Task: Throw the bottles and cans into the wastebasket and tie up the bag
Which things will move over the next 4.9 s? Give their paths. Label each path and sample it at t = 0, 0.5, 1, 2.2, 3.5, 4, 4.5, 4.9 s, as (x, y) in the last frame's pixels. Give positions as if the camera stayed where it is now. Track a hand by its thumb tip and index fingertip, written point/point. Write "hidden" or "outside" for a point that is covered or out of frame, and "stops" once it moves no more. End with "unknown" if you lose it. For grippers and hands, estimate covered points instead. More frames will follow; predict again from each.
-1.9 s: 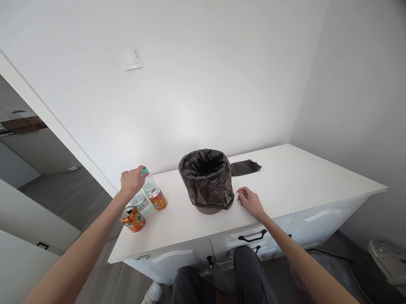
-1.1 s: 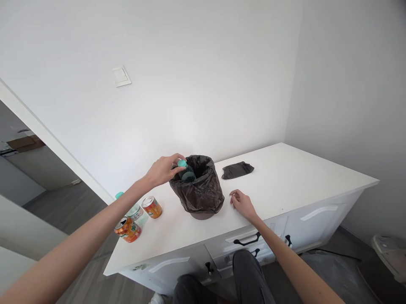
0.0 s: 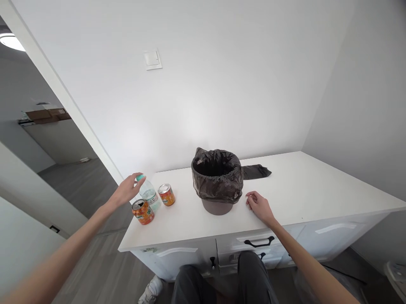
clear plastic bottle with teal cap: (148, 193) (132, 155) (222, 161) (224, 174) stops
orange soda can: (167, 195) (167, 195) (167, 195) (162, 158) (205, 168) stops
orange soda can: (143, 212) (143, 212) (143, 212) (143, 212) (168, 166) (219, 167) stops
left hand: (146, 177)/(143, 175) (128, 156)/(123, 149) (227, 157)/(224, 151) (162, 162)/(148, 151) (165, 167)/(158, 156) (192, 158)/(190, 150) (179, 208)/(175, 200) (180, 209)/(176, 199)

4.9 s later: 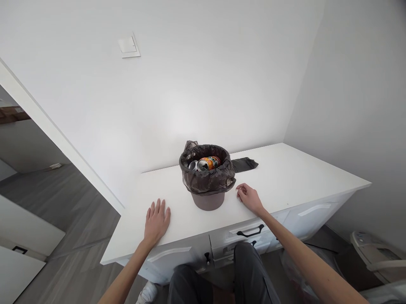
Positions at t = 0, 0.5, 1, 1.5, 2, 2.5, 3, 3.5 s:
left hand: (169, 211)/(165, 201) (168, 210)/(164, 200) (168, 210)/(165, 201) (169, 210)/(165, 200) (168, 210)/(165, 200) (170, 217)/(166, 206) (171, 220)/(166, 208) (170, 221)/(166, 209)

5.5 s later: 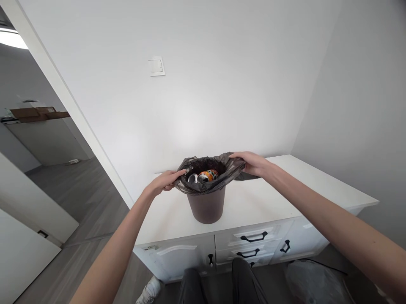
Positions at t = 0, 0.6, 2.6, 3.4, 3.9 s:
black bin liner bag: (209, 177) (206, 167) (161, 213) (188, 273) outside
left hand: (189, 171)/(177, 181) (186, 152)/(185, 157) (81, 203)/(82, 224) (114, 218)/(101, 236) (213, 296)/(195, 255)
right hand: (227, 158)/(233, 157) (229, 138)/(233, 134) (206, 177)/(211, 179) (266, 199)/(263, 197) (247, 238)/(249, 243)

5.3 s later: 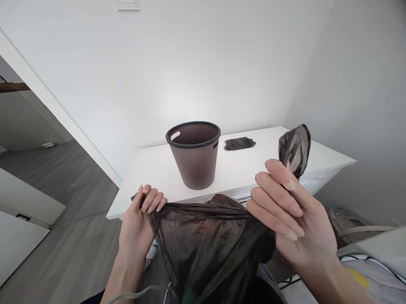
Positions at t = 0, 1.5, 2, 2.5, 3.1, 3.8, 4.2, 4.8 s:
black bin liner bag: (209, 249) (215, 273) (196, 239) (209, 238) (218, 238) (232, 255) (223, 250) (251, 245)
left hand: (147, 187)/(145, 196) (202, 238)/(227, 247) (210, 247)/(170, 210) (202, 230)/(206, 235) (225, 220)/(225, 218) (225, 252)/(227, 235) (220, 214)/(212, 214) (228, 192)/(234, 219)
right hand: (278, 161)/(283, 189) (190, 246)/(174, 226) (182, 193)/(182, 237) (191, 186)/(199, 212) (205, 183)/(205, 203) (219, 171)/(221, 210) (227, 207)/(214, 207) (247, 199)/(237, 201)

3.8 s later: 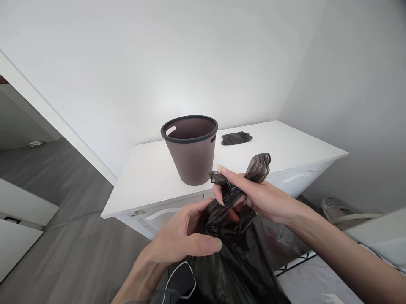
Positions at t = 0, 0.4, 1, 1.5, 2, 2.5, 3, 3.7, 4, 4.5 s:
black bin liner bag: (235, 253) (223, 248) (249, 241) (232, 244) (239, 241) (226, 245) (243, 270) (283, 153) (265, 142) (271, 146)
left hand: (226, 249)/(227, 231) (219, 211)/(211, 210) (228, 187)/(234, 214) (238, 186)/(234, 205) (218, 183)/(224, 183) (188, 194)/(188, 201) (249, 211)/(259, 224) (167, 174)/(164, 174) (169, 177)/(163, 173) (173, 176)/(167, 172)
right hand: (218, 166)/(221, 206) (228, 203)/(213, 204) (247, 194)/(237, 196) (253, 195)/(237, 195) (252, 203)/(245, 208) (273, 236)/(272, 247) (230, 230)/(226, 223) (300, 123)/(298, 127) (278, 124)/(282, 125) (261, 152)/(273, 145)

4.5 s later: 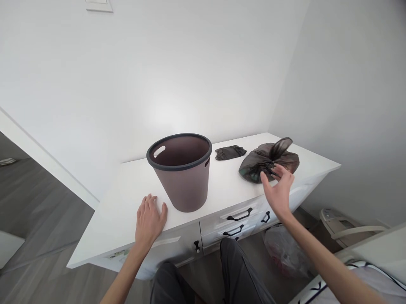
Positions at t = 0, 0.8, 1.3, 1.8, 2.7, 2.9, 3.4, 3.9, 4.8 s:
mauve plastic wastebasket: (182, 171) (185, 162) (186, 156) stops
spare folded black trash bag: (230, 152) (230, 152) (230, 152) (230, 152) (226, 157) (224, 161) (222, 176) (233, 244) (213, 226)
left hand: (164, 204)/(158, 197) (190, 199)/(180, 182) (190, 191)/(181, 176) (183, 193)/(173, 171) (156, 175)/(161, 176) (156, 179)/(162, 180) (156, 192)/(163, 194) (211, 243)/(217, 227) (169, 208)/(168, 198)
right hand: (262, 172)/(274, 164) (203, 193)/(199, 170) (201, 184)/(200, 165) (215, 172)/(218, 162) (212, 169)/(216, 163) (213, 175)/(215, 168) (224, 191)/(220, 189) (246, 226)/(236, 220) (238, 217)/(242, 238)

